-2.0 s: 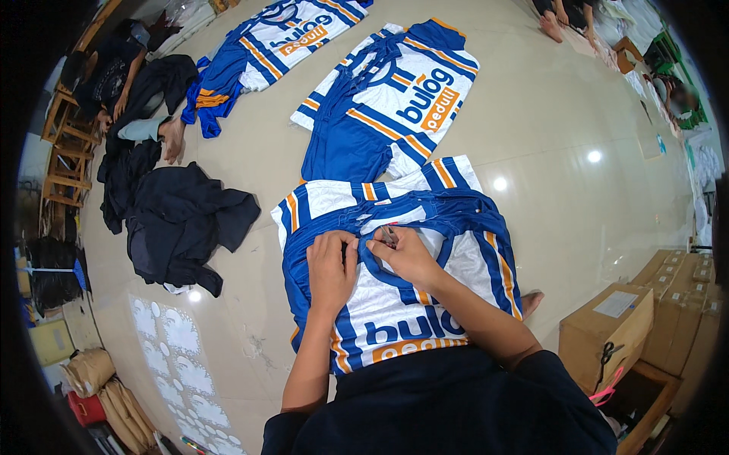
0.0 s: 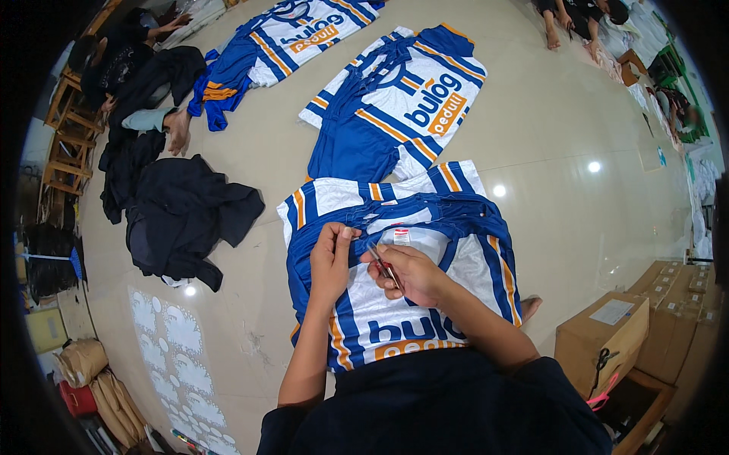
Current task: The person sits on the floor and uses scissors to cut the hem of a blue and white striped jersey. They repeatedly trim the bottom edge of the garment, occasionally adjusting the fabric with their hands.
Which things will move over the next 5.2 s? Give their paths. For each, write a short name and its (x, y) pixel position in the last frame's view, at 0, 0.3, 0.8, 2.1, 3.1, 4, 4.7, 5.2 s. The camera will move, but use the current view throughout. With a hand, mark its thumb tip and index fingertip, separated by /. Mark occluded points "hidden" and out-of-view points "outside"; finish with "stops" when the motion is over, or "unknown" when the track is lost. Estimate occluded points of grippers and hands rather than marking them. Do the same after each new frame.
small metal thread snips: (384, 266) (377, 258) (376, 259) (477, 238) (448, 239) (456, 245) (443, 228) (449, 218)
blue and white striped jersey: (404, 298) (404, 297) (404, 299) (423, 292) (420, 287) (413, 289) stops
left hand: (346, 228)/(351, 234) (346, 229)/(351, 235) (347, 232)/(351, 238) (450, 231)/(446, 227) (438, 205)/(439, 218) (321, 207)/(331, 207) (319, 268)/(315, 265) (366, 240)/(364, 229)
right hand: (380, 244)/(365, 261) (375, 241)/(363, 258) (372, 245)/(364, 257) (464, 236)/(467, 230) (454, 223)/(436, 235) (462, 225)/(444, 238) (424, 231)/(426, 218) (441, 223)/(443, 206)

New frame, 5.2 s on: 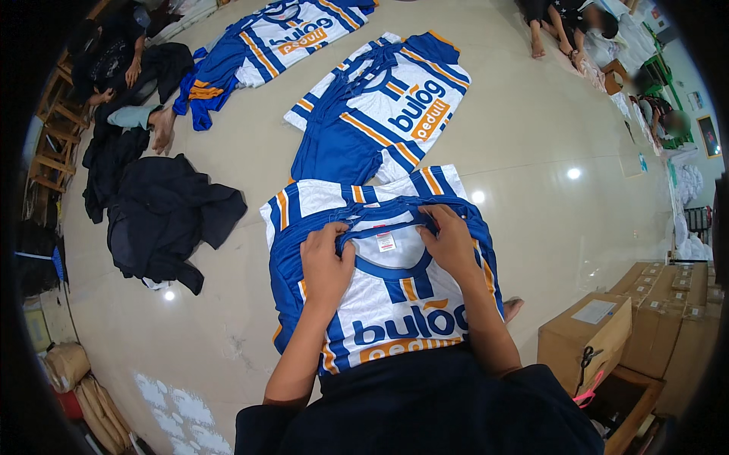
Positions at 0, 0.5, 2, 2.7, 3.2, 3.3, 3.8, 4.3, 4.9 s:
small metal thread snips: (431, 221) (449, 223) (453, 229) (439, 258) (431, 254) (431, 254) (431, 255) (463, 245) (451, 229)
left hand: (349, 243)/(347, 232) (383, 255)/(375, 227) (424, 239)/(424, 240) (420, 226)/(418, 229) (423, 233)/(421, 236) (423, 233)/(421, 237) (423, 233)/(421, 238) (253, 250)/(257, 250) (306, 264)/(300, 255)
right hand: (424, 225)/(425, 209) (438, 227)/(436, 219) (442, 232)/(439, 223) (446, 235)/(425, 251) (437, 236)/(422, 250) (436, 236)/(423, 250) (435, 238)/(425, 251) (472, 229)/(454, 238) (429, 225)/(432, 216)

